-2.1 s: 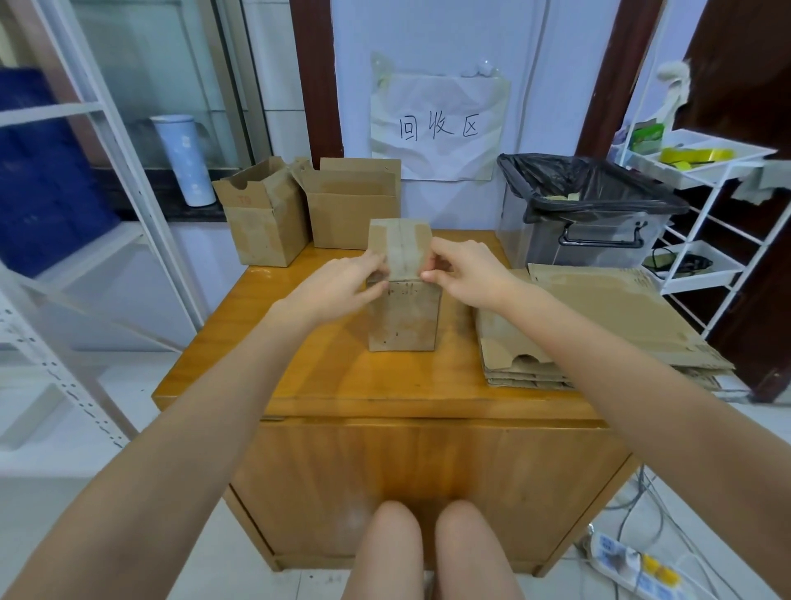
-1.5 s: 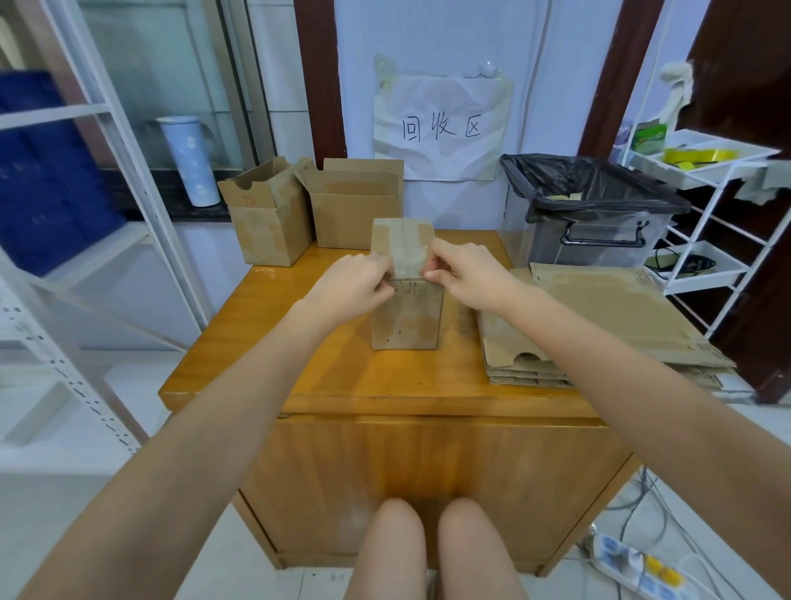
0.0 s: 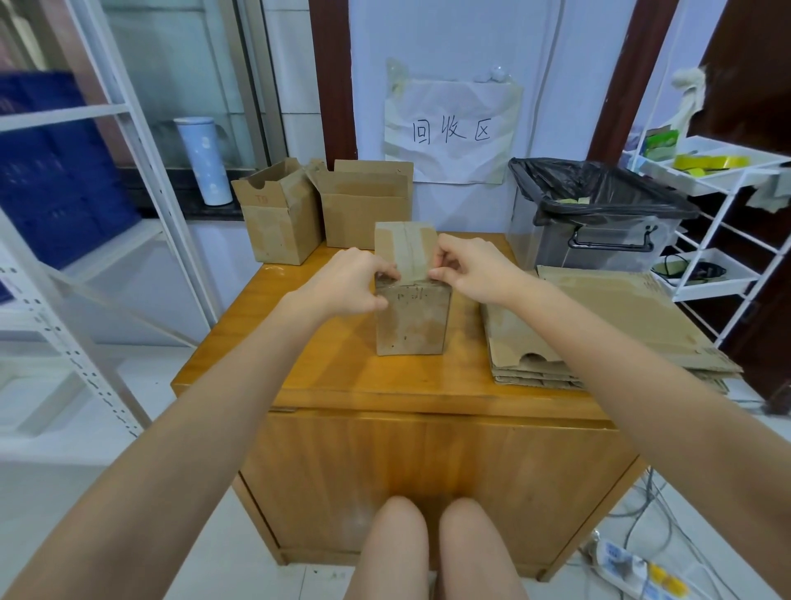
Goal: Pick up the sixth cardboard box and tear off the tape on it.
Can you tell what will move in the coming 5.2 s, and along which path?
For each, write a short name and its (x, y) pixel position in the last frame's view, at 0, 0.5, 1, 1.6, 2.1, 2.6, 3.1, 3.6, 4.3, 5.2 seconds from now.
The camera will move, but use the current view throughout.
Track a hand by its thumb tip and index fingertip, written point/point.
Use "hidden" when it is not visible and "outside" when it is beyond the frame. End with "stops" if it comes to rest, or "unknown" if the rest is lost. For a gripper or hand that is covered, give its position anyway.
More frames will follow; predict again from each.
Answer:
left hand: (382, 298)/(399, 271) (374, 280)/(394, 281) (383, 244)/(401, 249) (414, 240)/(415, 245) (413, 243)/(411, 246) (408, 247)/(417, 245) (413, 256)/(411, 248) (412, 248)/(405, 245) (416, 249)/(413, 246) (411, 241)/(405, 244)
right hand: (429, 272)/(434, 268) (429, 270)/(436, 268) (436, 264)/(442, 264) (434, 262)/(436, 260) (425, 268)/(414, 244) (432, 264)/(407, 256) (425, 294)/(442, 263) (427, 263)/(445, 280) (449, 266)/(453, 274) (408, 258)/(420, 251)

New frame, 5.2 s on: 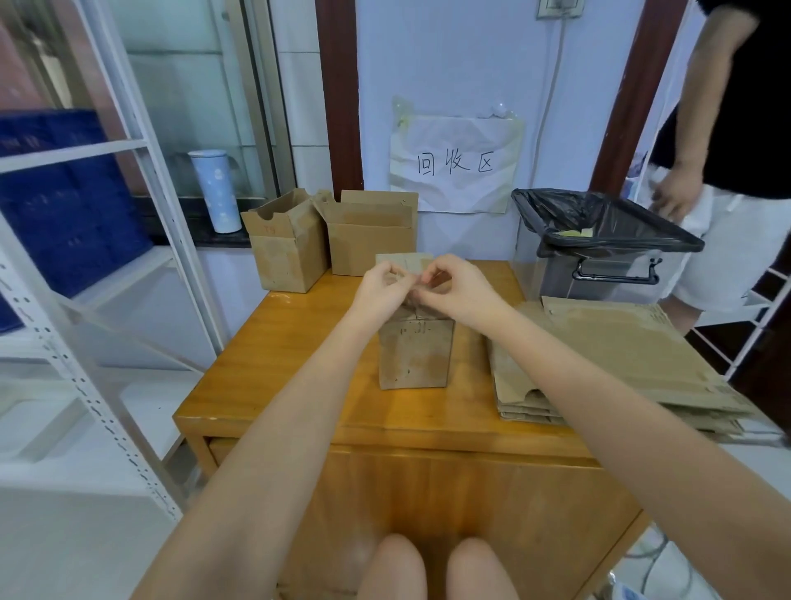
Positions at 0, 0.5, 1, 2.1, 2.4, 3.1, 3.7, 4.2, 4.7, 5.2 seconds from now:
left hand: (415, 275)/(409, 277) (413, 290)/(415, 278) (416, 284)/(415, 280) (421, 301)/(415, 289) (420, 298)/(415, 288) (420, 299)/(413, 289) (423, 289)/(409, 282) (414, 293)/(404, 286) (420, 289)/(415, 286) (418, 303)/(386, 274)
right hand: (412, 292)/(424, 285) (424, 290)/(433, 267) (419, 281)/(414, 284) (426, 275)/(416, 279) (431, 272)/(420, 276) (423, 297)/(416, 288) (418, 296)/(414, 288) (414, 291)/(410, 284) (416, 297)/(411, 289) (407, 300)/(412, 293)

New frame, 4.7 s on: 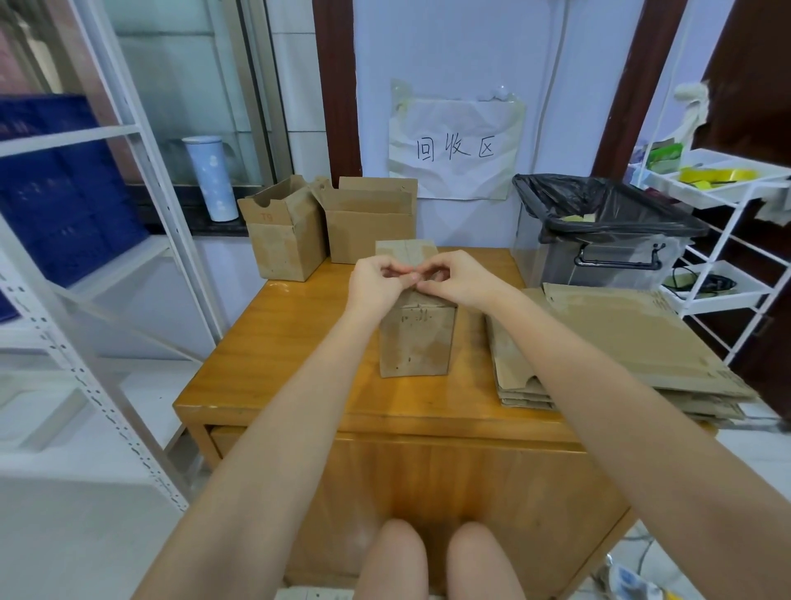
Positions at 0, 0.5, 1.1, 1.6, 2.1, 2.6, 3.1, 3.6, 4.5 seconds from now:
small taped cardboard box: (414, 313) (411, 313) (384, 323) (384, 328) (391, 328) stops
strip of clear packing tape: (414, 277) (409, 278) (366, 277) (364, 282) (365, 277) (382, 272) (429, 260) (425, 265) (423, 268)
left hand: (420, 276)/(415, 273) (418, 291)/(386, 261) (343, 301)/(362, 268) (341, 287)/(342, 274) (354, 277)/(355, 278) (349, 280)/(353, 279) (351, 280)/(355, 277) stops
right hand: (416, 284)/(410, 276) (407, 287)/(411, 281) (363, 283)/(373, 279) (370, 269)/(369, 286) (361, 278)/(374, 290) (391, 277)/(399, 263) (428, 260)/(440, 245) (420, 257)/(432, 250) (423, 273)/(420, 271)

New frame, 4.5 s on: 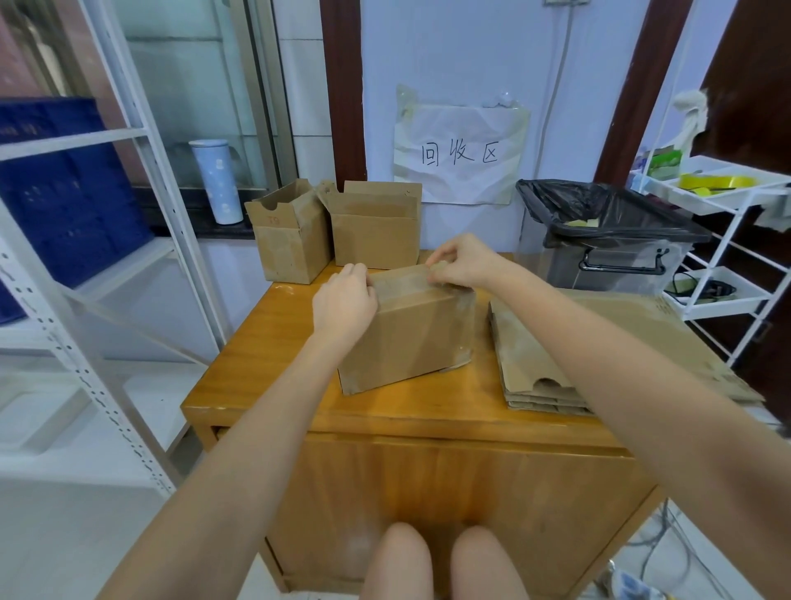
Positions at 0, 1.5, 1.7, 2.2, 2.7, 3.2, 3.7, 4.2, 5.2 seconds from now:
small taped cardboard box: (403, 327) (396, 331) (396, 329) (396, 329) (379, 329) (379, 331) (381, 338) (372, 334) (378, 332)
strip of clear packing tape: (431, 271) (456, 292) (451, 291) (447, 294) (422, 298) (417, 301) (392, 311) stops
left hand: (363, 278)/(363, 281) (397, 279)/(396, 277) (428, 284)/(424, 274) (428, 285)/(430, 276) (392, 287)/(415, 287) (382, 292)/(407, 291) (395, 298)/(400, 288) (378, 296)/(394, 288) (386, 293)/(405, 286)
right hand: (431, 276)/(427, 274) (447, 288)/(457, 285) (426, 272)/(449, 287) (435, 284)/(457, 286) (460, 280)/(450, 273) (442, 287)/(430, 293) (432, 321)/(415, 321) (409, 352)/(410, 337) (410, 362)/(417, 368)

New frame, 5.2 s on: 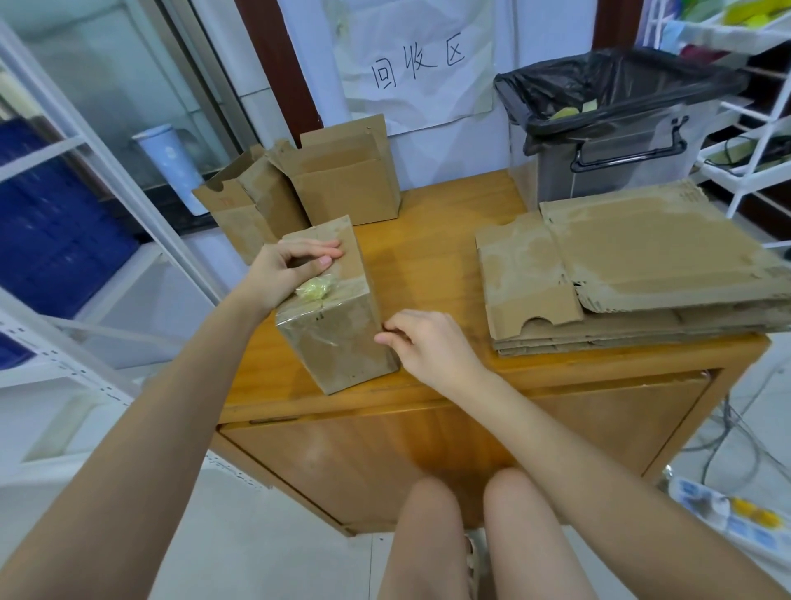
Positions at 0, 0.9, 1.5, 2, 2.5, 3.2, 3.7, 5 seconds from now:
small taped cardboard box: (331, 307) (333, 309) (338, 308) (357, 296) (358, 293) (360, 292) (356, 293) (367, 292)
strip of clear packing tape: (316, 289) (310, 293) (344, 291) (371, 254) (375, 237) (404, 215) (407, 226) (373, 239)
left hand: (333, 260)/(346, 249) (332, 263)/(340, 251) (333, 264)/(340, 245) (333, 241)/(360, 235) (336, 232)/(352, 243) (410, 220)/(366, 242) (415, 245)/(385, 233) (413, 256)/(381, 227)
right hand: (375, 331)/(387, 335) (413, 333)/(396, 333) (411, 261)/(408, 272) (426, 229)/(417, 233) (433, 207)/(423, 213) (429, 194)/(446, 182) (468, 190)/(476, 187) (401, 257)/(399, 218)

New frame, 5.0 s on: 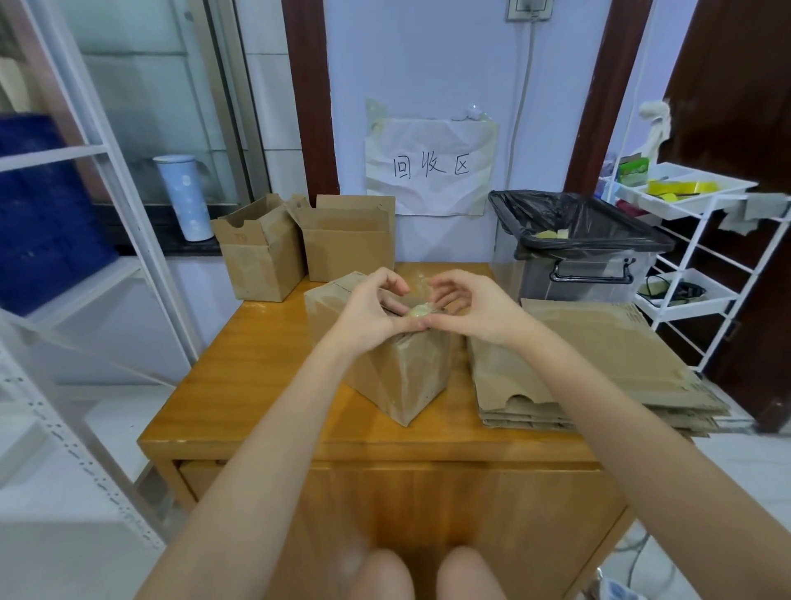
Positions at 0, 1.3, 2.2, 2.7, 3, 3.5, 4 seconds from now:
strip of clear packing tape: (420, 304) (420, 310) (421, 308) (421, 309) (417, 312) (434, 317) (436, 318)
left hand: (431, 323)/(407, 294) (394, 291)/(408, 290) (431, 317)/(417, 300) (427, 302)/(418, 298) (382, 314)/(412, 312) (398, 306)/(423, 310) (395, 303)/(422, 306)
right hand: (420, 322)/(422, 289) (422, 324)/(412, 298) (417, 324)/(413, 296) (410, 323)/(408, 303) (415, 307)/(406, 300) (439, 305)/(430, 302) (447, 336)/(437, 307)

